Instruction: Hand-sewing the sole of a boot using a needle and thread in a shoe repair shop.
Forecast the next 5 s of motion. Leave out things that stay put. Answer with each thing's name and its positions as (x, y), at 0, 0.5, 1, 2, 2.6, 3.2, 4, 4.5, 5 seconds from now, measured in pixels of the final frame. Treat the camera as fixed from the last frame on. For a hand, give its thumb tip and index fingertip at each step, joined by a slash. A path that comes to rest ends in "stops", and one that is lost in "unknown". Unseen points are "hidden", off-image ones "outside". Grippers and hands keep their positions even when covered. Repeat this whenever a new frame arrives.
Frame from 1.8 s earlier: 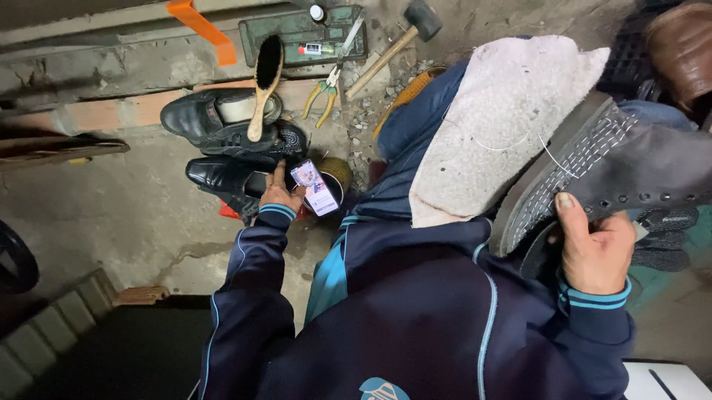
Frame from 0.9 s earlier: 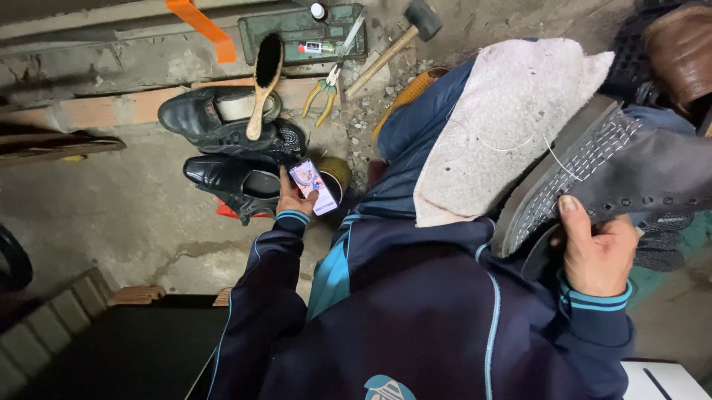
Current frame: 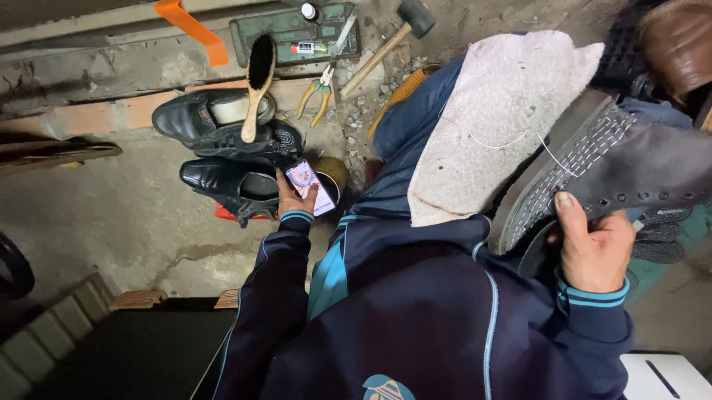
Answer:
grey leather boot: (594, 169) (597, 162) (590, 164) (592, 161) (593, 158) (609, 164) (615, 167) (604, 164) (596, 160)
white thread: (550, 153) (550, 153) (550, 153) (550, 153) (550, 153) (568, 147) (589, 153) (563, 148) (546, 145)
left hand: (315, 184)/(277, 169) (311, 135)/(311, 127) (527, 174)/(563, 141) (527, 184)/(576, 171) (537, 175)/(582, 168) (559, 168)/(559, 169) (554, 170)/(554, 168) (556, 171)/(556, 168) (560, 171)/(560, 169)
right hand: (562, 195)/(563, 234) (559, 192)/(562, 236) (562, 198)/(560, 200) (562, 193)/(559, 210) (556, 194)/(551, 193) (609, 196)/(613, 194) (618, 218)/(616, 214) (596, 186)/(590, 185) (579, 190)/(577, 190)

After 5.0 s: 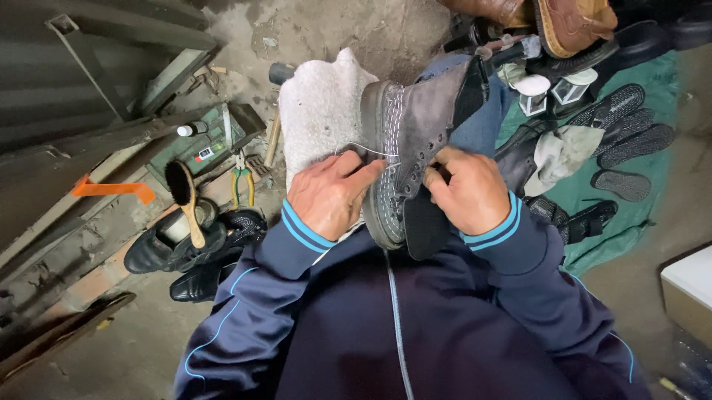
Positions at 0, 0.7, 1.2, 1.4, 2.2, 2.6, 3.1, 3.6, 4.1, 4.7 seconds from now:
stitching awl: (392, 164) (383, 166) (360, 174) (359, 174) (321, 194) (327, 191) (366, 174) (365, 208) (366, 194) (332, 192)
white thread: (374, 151) (373, 153) (368, 154) (369, 154) (365, 166) (376, 157) (378, 159) (380, 149) (375, 167) (376, 168)
left hand: (370, 175)/(380, 169) (361, 173)/(370, 169) (386, 174)/(339, 184) (383, 175)/(339, 182) (311, 210)/(309, 213) (340, 194)/(338, 191) (358, 183)/(362, 162) (390, 214)/(385, 212) (357, 186)/(337, 207) (346, 185)/(346, 189)
right hand: (428, 170)/(431, 168) (430, 181)/(424, 166) (421, 176)/(420, 154) (405, 182)/(411, 152) (431, 169)/(424, 168) (501, 166)/(506, 153) (412, 159)/(430, 185) (407, 146)/(444, 188) (409, 157)/(431, 192) (495, 171)/(502, 169)

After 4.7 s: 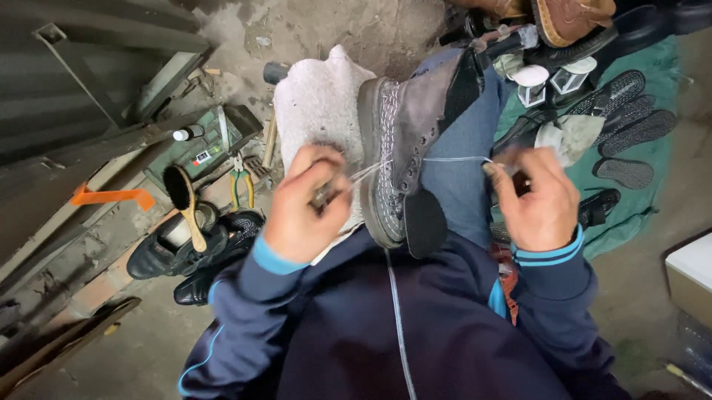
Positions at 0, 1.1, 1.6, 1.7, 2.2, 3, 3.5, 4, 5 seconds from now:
stitching awl: (329, 193) hidden hidden hidden (379, 196) (370, 182) (385, 180) (389, 175) (391, 175)
white thread: (373, 168) (356, 173) (364, 170) (373, 173) (381, 172) (377, 174) (377, 174) (377, 174) (432, 167)
left hand: (344, 186)/(343, 190) (308, 200)/(313, 191) (350, 182)/(351, 153) (366, 182)/(367, 157) (361, 194)/(375, 175) (344, 217)/(355, 187) (352, 211)/(378, 185) (363, 206)/(388, 177) (370, 189)/(380, 178)
right hand: (494, 166)/(502, 163) (429, 176)/(428, 161) (454, 180)/(457, 187) (493, 177)/(481, 203) (432, 174)/(429, 182) (414, 192)/(420, 183) (414, 189)/(414, 189) (408, 180)/(413, 199) (443, 170)/(443, 165)

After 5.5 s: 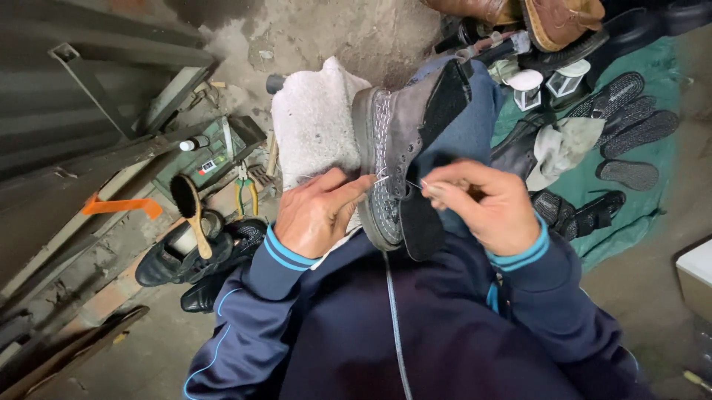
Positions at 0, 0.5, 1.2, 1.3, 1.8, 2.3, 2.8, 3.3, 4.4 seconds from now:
stitching awl: (380, 179) (380, 178) (374, 178) (374, 179) (373, 183) (359, 189) (305, 213) (306, 206) (361, 199)
white thread: (409, 182) (380, 172) (376, 173) (376, 174) (376, 177) (368, 184) (352, 190) (365, 191) (364, 187)
left hand: (361, 191)/(372, 182) (364, 189)/(372, 182) (357, 190)/(367, 181) (358, 190)/(369, 181) (359, 191)/(365, 186) (369, 192)/(342, 200) (317, 218)/(285, 237) (325, 200)/(315, 207) (345, 195)/(354, 190)
right hand: (435, 187)/(426, 181) (412, 170)/(411, 170) (407, 167)/(403, 165) (408, 173)/(404, 168) (419, 181)/(410, 166) (420, 184)/(377, 174) (426, 183)/(411, 155) (430, 176)/(434, 160) (391, 169)/(435, 196)

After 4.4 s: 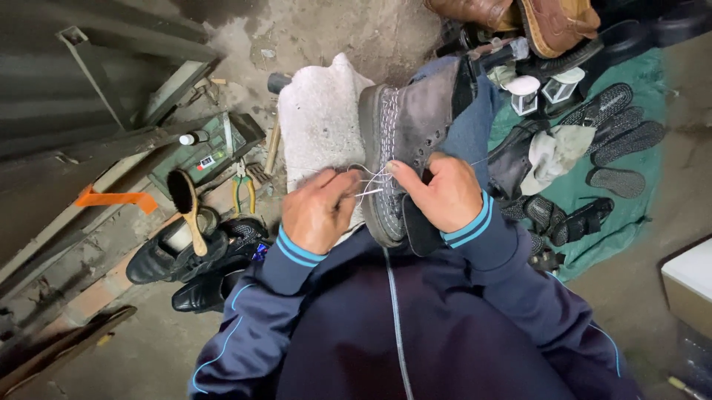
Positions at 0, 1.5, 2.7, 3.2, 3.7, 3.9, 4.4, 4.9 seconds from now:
stitching awl: (367, 192) hidden (382, 223) (362, 215) (371, 185) (381, 189) (387, 185) (394, 182)
white thread: (373, 178) (372, 181) (445, 155) (450, 163) (385, 178) stops
left hand: (351, 188)/(360, 183) (307, 231)/(304, 233) (355, 217)/(383, 181) (364, 203)/(380, 177) (351, 216)/(360, 185) (353, 218)/(370, 193) (356, 214)/(380, 188) (368, 218)/(389, 183)
right hand: (396, 163)/(439, 191) (517, 151)/(521, 156) (533, 101)/(522, 124) (519, 122)/(513, 138) (416, 184)/(431, 186) (420, 179)/(433, 187) (417, 186)/(430, 191) (413, 177)/(418, 197)

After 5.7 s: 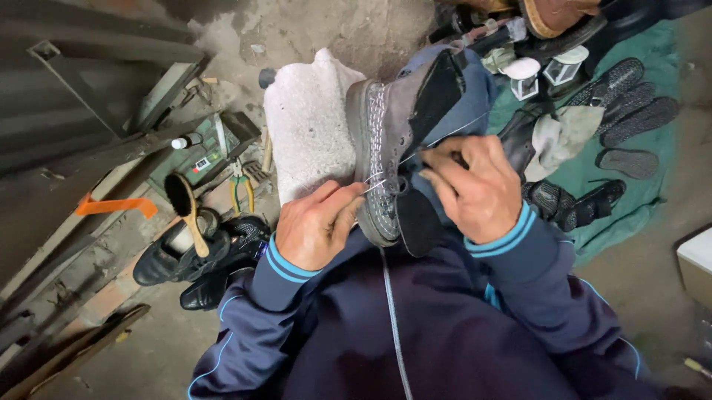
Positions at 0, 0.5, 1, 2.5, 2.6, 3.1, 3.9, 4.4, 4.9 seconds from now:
grey leather boot: (395, 144) (395, 145) (396, 143) (394, 136) (393, 138) (394, 136) (388, 139) (378, 144) (369, 146)
white thread: (409, 157) (373, 177) (408, 188) (383, 172) (379, 174) (382, 172) (364, 179) (364, 179) (349, 193)
left hand: (358, 199)/(363, 194) (357, 200)/(362, 192) (360, 197)/(365, 189) (361, 208)/(360, 206) (360, 208)/(360, 207) (362, 199)/(363, 193) (353, 202)/(358, 197) (354, 210)/(356, 200) (351, 226)/(345, 229)
right hand: (428, 164)/(426, 159) (422, 164)/(421, 164) (442, 189)/(440, 202) (434, 172)/(444, 171) (431, 174)/(439, 174) (433, 175)/(440, 161) (432, 168)/(402, 157) (382, 191)/(384, 165) (377, 187)/(370, 170)

